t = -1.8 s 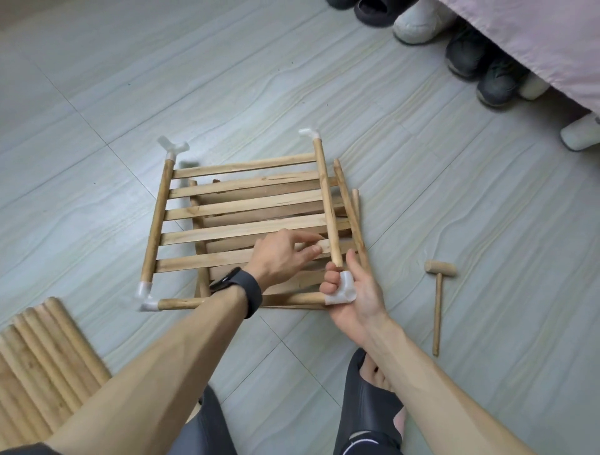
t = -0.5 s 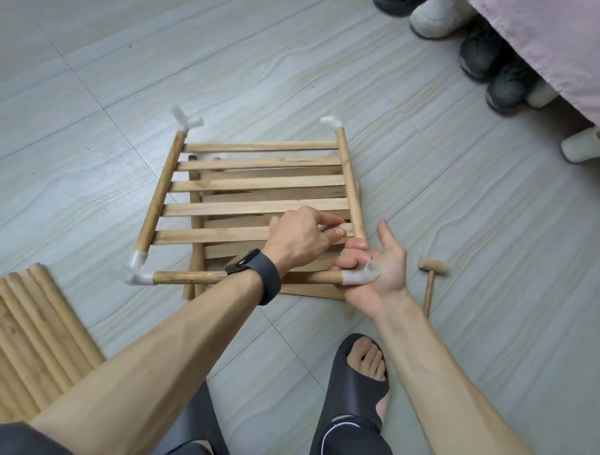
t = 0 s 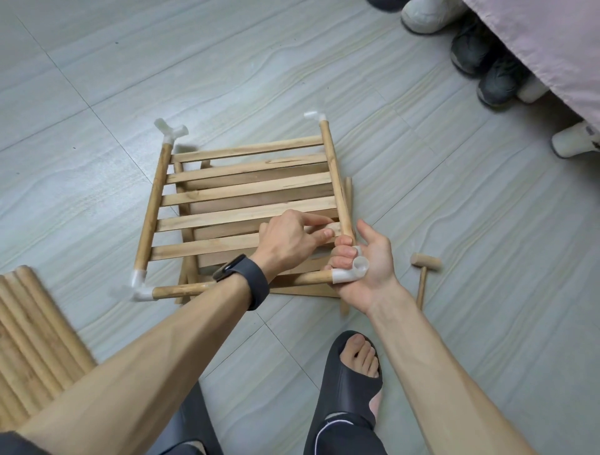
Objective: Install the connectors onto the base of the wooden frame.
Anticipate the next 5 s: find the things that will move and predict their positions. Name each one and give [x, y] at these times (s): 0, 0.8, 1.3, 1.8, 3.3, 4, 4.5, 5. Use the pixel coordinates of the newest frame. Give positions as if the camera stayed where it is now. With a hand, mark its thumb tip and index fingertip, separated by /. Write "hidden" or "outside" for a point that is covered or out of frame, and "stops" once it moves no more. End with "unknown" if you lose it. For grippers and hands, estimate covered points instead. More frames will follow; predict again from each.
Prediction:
slatted wooden frame with white connectors: [247, 205] [252, 209] [246, 207] [255, 209] [237, 22] [248, 224] [201, 226] [41, 195]
white plastic corner connector: [353, 270] [353, 273] [328, 279] hidden [378, 107] [236, 48] [85, 131] outside
white plastic corner connector: [317, 115] [318, 131] [318, 134] [312, 134] hidden hidden [307, 127] [307, 127]
left hand: [332, 225]/[330, 218] [315, 296]/[304, 233] [273, 276]/[282, 245] [200, 281]/[201, 237] [225, 191]/[210, 151] [164, 98]/[131, 75] [64, 203]/[97, 231] outside
right hand: [357, 221]/[350, 244] [349, 232]/[342, 250] [311, 282]/[328, 237] [331, 267]/[324, 239] [274, 81]/[299, 130] [245, 129]/[292, 129] [238, 198]/[250, 175] [174, 333]/[152, 294]

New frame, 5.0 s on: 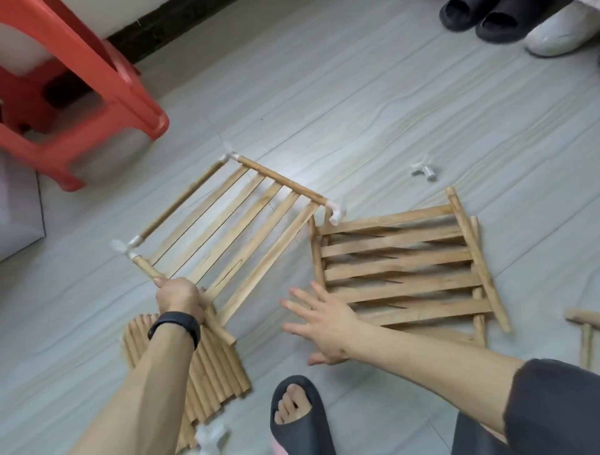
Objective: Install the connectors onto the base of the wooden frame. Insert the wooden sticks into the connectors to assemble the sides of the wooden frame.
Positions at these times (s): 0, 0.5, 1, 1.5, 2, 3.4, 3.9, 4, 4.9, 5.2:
slatted wooden frame with white connectors: [230, 239] [287, 242] [330, 242] [352, 231] stops
stack of slatted wooden panels: [405, 267] [504, 259] [580, 252] [563, 263] stops
white plastic corner connector: [128, 247] [200, 228] [257, 198] [271, 198] stops
white plastic corner connector: [425, 170] [425, 170] [425, 170] [425, 170] [425, 175] [303, 322] stops
round wooden stick: hidden hidden hidden hidden hidden [265, 282] [367, 327] [366, 321] [387, 301] [395, 297]
left hand: [156, 280]/[173, 293] [210, 265]/[224, 283] [260, 241]/[267, 253] [267, 270]/[269, 262] [288, 272]/[280, 257] [238, 314]/[237, 299] [345, 340]/[343, 330] [337, 338]/[328, 336] [370, 316]/[366, 310] [384, 308]/[369, 313]
right hand: [307, 358]/[289, 320] [409, 331]/[416, 309] [469, 273]/[468, 270] [419, 223]/[431, 226] [430, 187]/[427, 170] [301, 299]/[310, 293] [390, 316]/[378, 323] [388, 309]/[380, 317] [452, 285]/[458, 284] [466, 269]/[472, 244]

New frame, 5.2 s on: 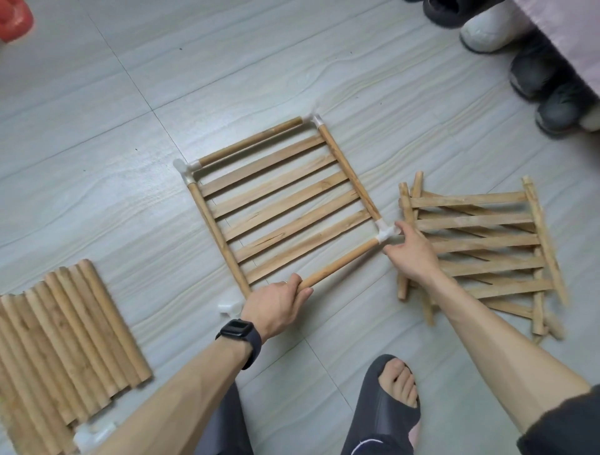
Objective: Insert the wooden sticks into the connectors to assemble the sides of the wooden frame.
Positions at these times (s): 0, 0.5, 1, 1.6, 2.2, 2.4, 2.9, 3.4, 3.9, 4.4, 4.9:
white plastic corner connector: [230, 309] [230, 309] [230, 309] [230, 314] [242, 339] [242, 339] [227, 323] [234, 313] [234, 320] stops
round wooden stick: [321, 275] [314, 279] [319, 276] [311, 278] [310, 278] [310, 279] [310, 279] [311, 279] [312, 283] stops
left hand: [308, 287]/[293, 291] [302, 289]/[288, 291] [214, 314]/[206, 289] [228, 315]/[218, 308] [217, 334]/[220, 306] [243, 352]/[239, 316] [235, 318]/[224, 326] [239, 313]/[224, 314] [242, 316]/[232, 328] [231, 299]/[244, 319] [232, 309]/[239, 323]
right hand: [387, 248]/[395, 224] [387, 264]/[389, 240] [277, 307]/[281, 293] [264, 300]/[270, 290] [265, 300]/[270, 290] [264, 300]/[270, 290] [265, 300]/[270, 290] [267, 302]/[271, 293] [266, 307]/[270, 298] [266, 307]/[269, 298] [268, 314]/[270, 305]

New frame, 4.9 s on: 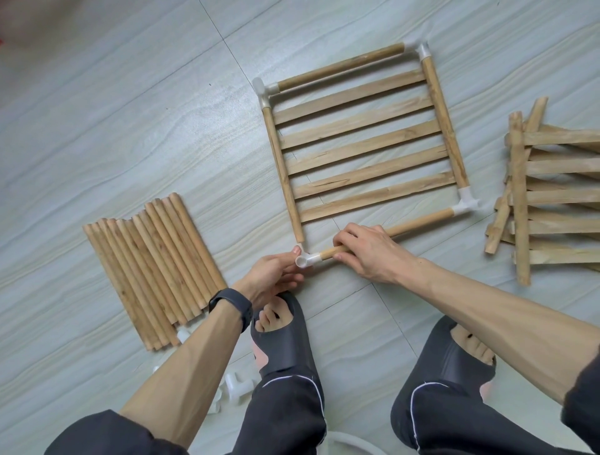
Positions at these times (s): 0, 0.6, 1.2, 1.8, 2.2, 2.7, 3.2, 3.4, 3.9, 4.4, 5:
slatted wooden frame with white connectors: [363, 147] [367, 148] [390, 159] [396, 157] [387, 144] [297, 131] [263, 76] [289, 71] [315, 136] [371, 226] [372, 223]
white plastic corner connector: [263, 91] [269, 88] [307, 74] [308, 75] [288, 74] [183, 164] [80, 42] outside [124, 145] [143, 121] hidden
white plastic corner connector: [306, 258] [306, 256] [304, 250] [309, 249] [319, 245] hidden hidden hidden hidden hidden outside
round wooden stick: [386, 233] [387, 233] [387, 248] [392, 249] [368, 239] [382, 157] [385, 96] [412, 102] [505, 124] [556, 255] [595, 261]
left hand: [302, 247]/[308, 261] [304, 245]/[306, 253] [304, 233]/[306, 245] [305, 238]/[311, 243] [310, 234]/[317, 241] [334, 241]/[339, 246] [314, 194]/[335, 173] [308, 96]/[313, 87] [491, 135]/[417, 163] [551, 84]/[466, 149] outside/[483, 143]
right hand: [336, 255]/[339, 247] [335, 251]/[338, 244] [331, 252]/[336, 246] [307, 200]/[319, 195] [302, 200]/[315, 199] [301, 220]/[298, 218] [312, 160]/[324, 166] [344, 147]/[363, 169] [481, 166]/[460, 179] [591, 63]/[558, 178] outside

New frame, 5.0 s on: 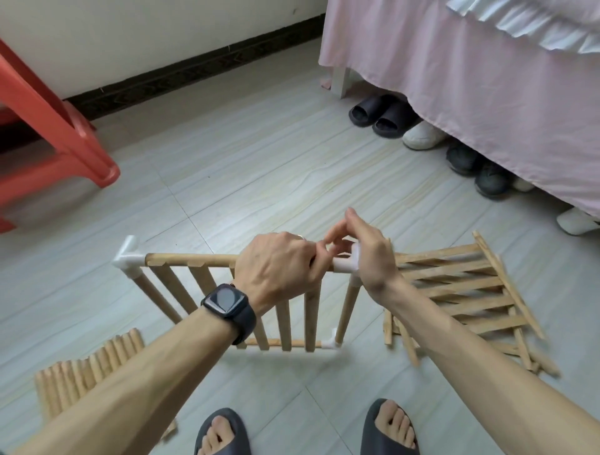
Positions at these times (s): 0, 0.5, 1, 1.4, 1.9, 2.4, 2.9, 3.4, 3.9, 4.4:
slatted wooden frame with white connectors: [262, 314] [285, 283] [290, 301] [284, 305] [287, 324] [283, 311] [292, 299] stops
white plastic corner connector: [128, 258] [195, 308] [235, 373] [261, 398] [350, 399] [353, 366] [357, 351] stops
white plastic corner connector: [351, 262] [351, 355] [360, 352] [360, 311] [360, 261] [340, 237] [335, 239] stops
round wooden stick: [347, 311] [357, 295] [349, 282] [335, 259] [285, 255] [278, 246] stops
left hand: [320, 238]/[294, 268] [325, 326]/[305, 330] [244, 316]/[224, 314] [242, 296]/[217, 284] [253, 277]/[268, 246] [238, 262]/[251, 247] [234, 264]/[255, 237] [154, 372]/[103, 383] [153, 374]/[106, 386] [147, 382]/[115, 383]
right hand: [344, 208]/[324, 243] [331, 301]/[347, 311] [326, 312]/[359, 282] [324, 302]/[343, 262] [321, 285]/[299, 250] [327, 258]/[311, 240] [324, 253]/[309, 230] [229, 399]/[223, 340] [258, 370]/[228, 341] [257, 374]/[226, 342]

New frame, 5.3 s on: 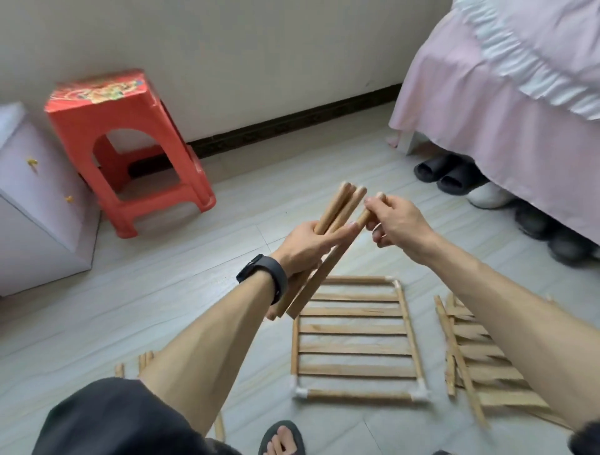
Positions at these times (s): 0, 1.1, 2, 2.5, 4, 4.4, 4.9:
bunch of round wooden sticks: [314, 249] [233, 272] [229, 272] [206, 284] [281, 283] [296, 285] [260, 269]
round wooden stick: [337, 255] [299, 369] [281, 391] [281, 395] [288, 382] stops
round wooden stick: hidden hidden hidden hidden outside [360, 454] [330, 280]
left hand: [356, 225]/[337, 241] [237, 245]/[242, 249] [229, 242]/[238, 246] [204, 255]/[219, 254] [294, 256]/[293, 264] [310, 261]/[306, 272] [267, 242]/[269, 244]
right hand: [367, 199]/[368, 216] [305, 352]/[310, 356] [282, 382]/[281, 378] [284, 389]/[284, 388] [332, 440]/[355, 419] [335, 417]/[320, 393] [339, 248]/[347, 243]

